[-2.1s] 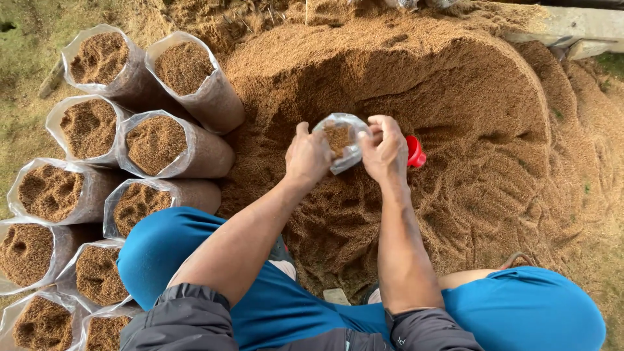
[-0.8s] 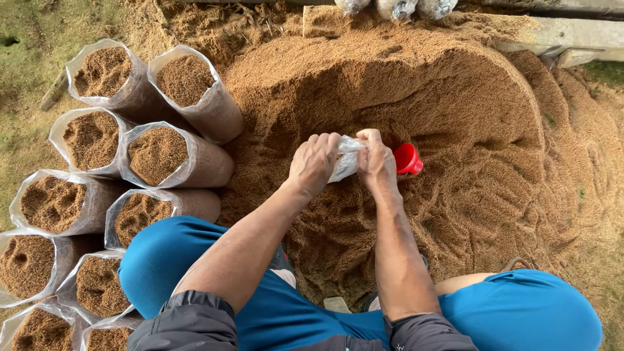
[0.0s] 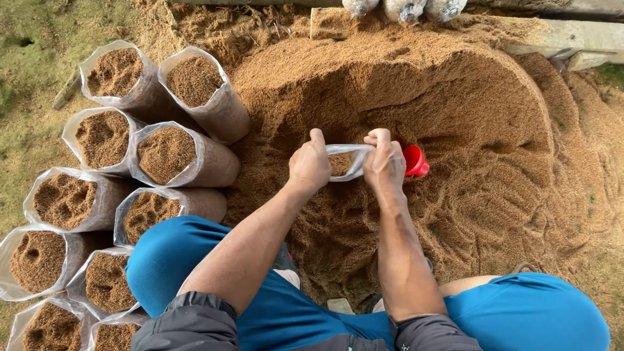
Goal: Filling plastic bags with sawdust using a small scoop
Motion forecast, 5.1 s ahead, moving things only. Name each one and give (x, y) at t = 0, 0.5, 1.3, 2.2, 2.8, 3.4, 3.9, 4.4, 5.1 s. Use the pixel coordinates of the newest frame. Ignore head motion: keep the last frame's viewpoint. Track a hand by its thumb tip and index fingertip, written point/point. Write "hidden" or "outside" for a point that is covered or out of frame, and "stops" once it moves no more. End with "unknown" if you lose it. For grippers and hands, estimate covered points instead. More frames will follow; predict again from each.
clear plastic bag of sawdust: (343, 163) (350, 158) (343, 149) (349, 141) (343, 140) (332, 150) (332, 160) (334, 160) (343, 166)
small red plastic scoop: (414, 162) (414, 162) (414, 157) (413, 125) (375, 120) (387, 143) (396, 160) stops
left hand: (315, 156)/(321, 146) (329, 151)/(340, 153) (333, 154)/(326, 132) (339, 150)/(333, 124) (331, 147)/(327, 124) (319, 156)/(313, 153) (317, 161)/(317, 162) (315, 162)/(314, 161) (320, 165)/(320, 164)
right hand: (373, 147)/(372, 137) (354, 150)/(378, 127) (412, 161)/(428, 157) (409, 134)/(415, 127) (366, 132)/(399, 115) (376, 143)/(388, 146) (356, 146)/(343, 145) (324, 164)/(324, 168) (328, 163)/(328, 161)

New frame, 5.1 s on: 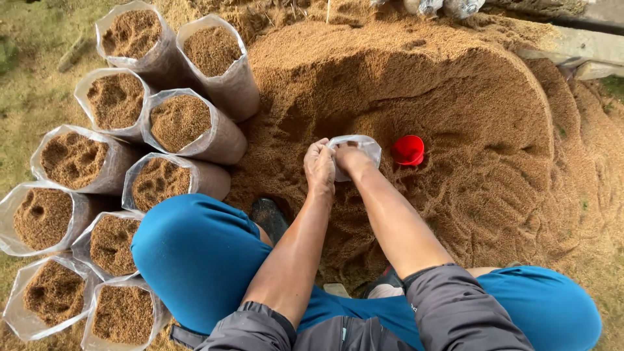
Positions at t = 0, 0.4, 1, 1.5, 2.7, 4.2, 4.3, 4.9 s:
small red plastic scoop: (409, 150) (409, 150) (409, 150) (409, 150) (409, 150) (429, 146) (448, 143) (401, 125)
right hand: (338, 152)/(338, 151) (344, 159)/(341, 162) (336, 150)/(333, 155) (338, 138)/(341, 143) (335, 160)/(333, 158) (432, 154)/(437, 150) (448, 150)/(460, 146) (394, 130)/(401, 128)

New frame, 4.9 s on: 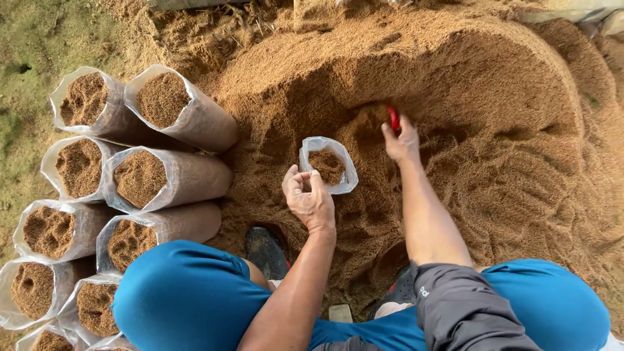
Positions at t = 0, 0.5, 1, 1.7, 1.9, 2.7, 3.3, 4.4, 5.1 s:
clear plastic bag of sawdust: (328, 166) (332, 160) (326, 158) (328, 164) (325, 166) (327, 163) (329, 163) (325, 168) (312, 175)
small red plastic scoop: (392, 118) (400, 123) (345, 151) (391, 157) (412, 162) (412, 162) (412, 162) (415, 144) (494, 98)
left hand: (313, 172)/(309, 174) (317, 164)/(315, 163) (318, 161)/(315, 161) (312, 175)/(300, 164) (304, 174)/(299, 164) (302, 180)/(298, 163) (304, 179)/(301, 164) (311, 172)/(288, 173) (303, 180)/(279, 180)
right hand: (386, 124)/(394, 119) (400, 124)/(400, 119) (340, 168)/(378, 128) (374, 145)/(394, 141) (348, 164)/(354, 143) (326, 176)/(320, 172) (321, 172)/(318, 168) (424, 152)/(427, 156) (487, 108)/(498, 97)

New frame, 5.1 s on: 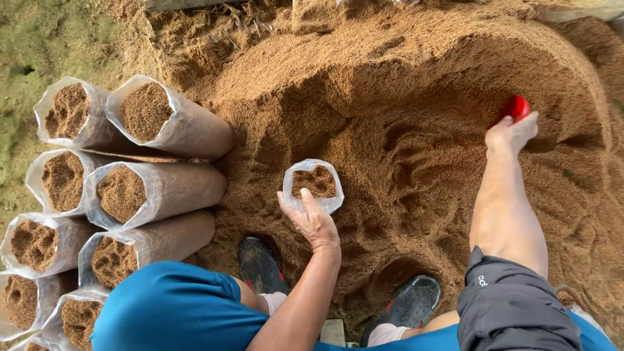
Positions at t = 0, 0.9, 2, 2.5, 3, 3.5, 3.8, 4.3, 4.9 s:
clear plastic bag of sawdust: (313, 187) (318, 186) (322, 183) (334, 168) (338, 160) (337, 169) (338, 174) (335, 176) (345, 170)
small red plastic scoop: (516, 109) (470, 113) (402, 148) (406, 143) (364, 154) (410, 154) (407, 170) (427, 190) (427, 190)
left hand: (303, 193)/(278, 190) (296, 195)/(275, 193) (296, 195)/(284, 183) (309, 173)/(304, 162) (320, 164)/(314, 154) (317, 176)/(306, 165) (314, 179)/(304, 165) (309, 181)/(306, 165) (322, 178)/(320, 163)
right hand: (507, 120)/(520, 108) (449, 112)/(481, 106) (391, 155)/(410, 136) (406, 149)/(413, 143) (360, 165)/(394, 139) (402, 158)/(432, 148) (390, 150)/(405, 156) (356, 163)/(348, 164) (337, 172)/(332, 172)

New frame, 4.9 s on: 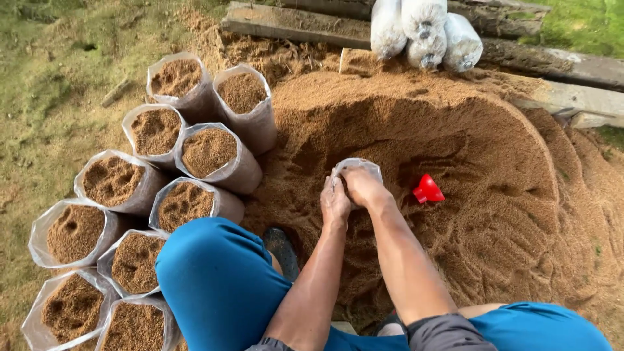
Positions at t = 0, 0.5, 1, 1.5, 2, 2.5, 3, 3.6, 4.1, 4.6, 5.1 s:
small red plastic scoop: (427, 190) (427, 190) (427, 190) (427, 190) (421, 182) (410, 187) (403, 181) (389, 160) (403, 183) (424, 209) (424, 209)
left hand: (339, 177)/(336, 168) (340, 178)/(327, 171) (336, 184)/(325, 177) (344, 172)/(322, 179) (345, 170)/(322, 178) (350, 173)/(326, 177) (343, 177)/(329, 170) (347, 168)/(332, 160) (339, 175)/(327, 168) (333, 175)/(330, 168) (335, 175)/(333, 167)
right hand: (349, 177)/(343, 178) (350, 179)/(346, 183) (346, 192)/(341, 190) (433, 155)/(436, 157) (421, 192)/(426, 190) (408, 196)/(417, 185) (397, 186)/(407, 182) (379, 173)/(416, 153) (398, 183)/(428, 180) (386, 163)/(385, 165) (350, 175)/(347, 175)

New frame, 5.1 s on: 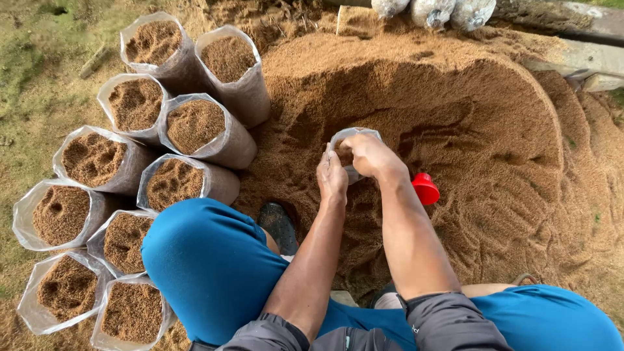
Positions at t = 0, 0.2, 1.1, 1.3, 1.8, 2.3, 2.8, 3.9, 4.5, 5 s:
small red plastic scoop: (424, 189) (424, 189) (424, 189) (424, 189) (424, 189) (424, 189) (424, 189) (439, 168) (397, 148) (417, 126)
left hand: (333, 155)/(330, 147) (332, 154)/(331, 146) (336, 159)/(330, 147) (333, 159)/(328, 147) (346, 153)/(323, 155) (329, 154)/(327, 149) (333, 158)/(325, 154) (334, 157)/(315, 159) (349, 155)/(328, 156) (352, 155)/(349, 161)
right hand: (348, 155)/(345, 155) (348, 161)/(345, 164) (351, 158)/(346, 155) (340, 153)/(332, 149) (359, 165)/(356, 175) (349, 166)/(338, 161) (345, 171)/(345, 147) (442, 176)/(452, 159) (389, 153)/(402, 144) (415, 134)/(424, 125)

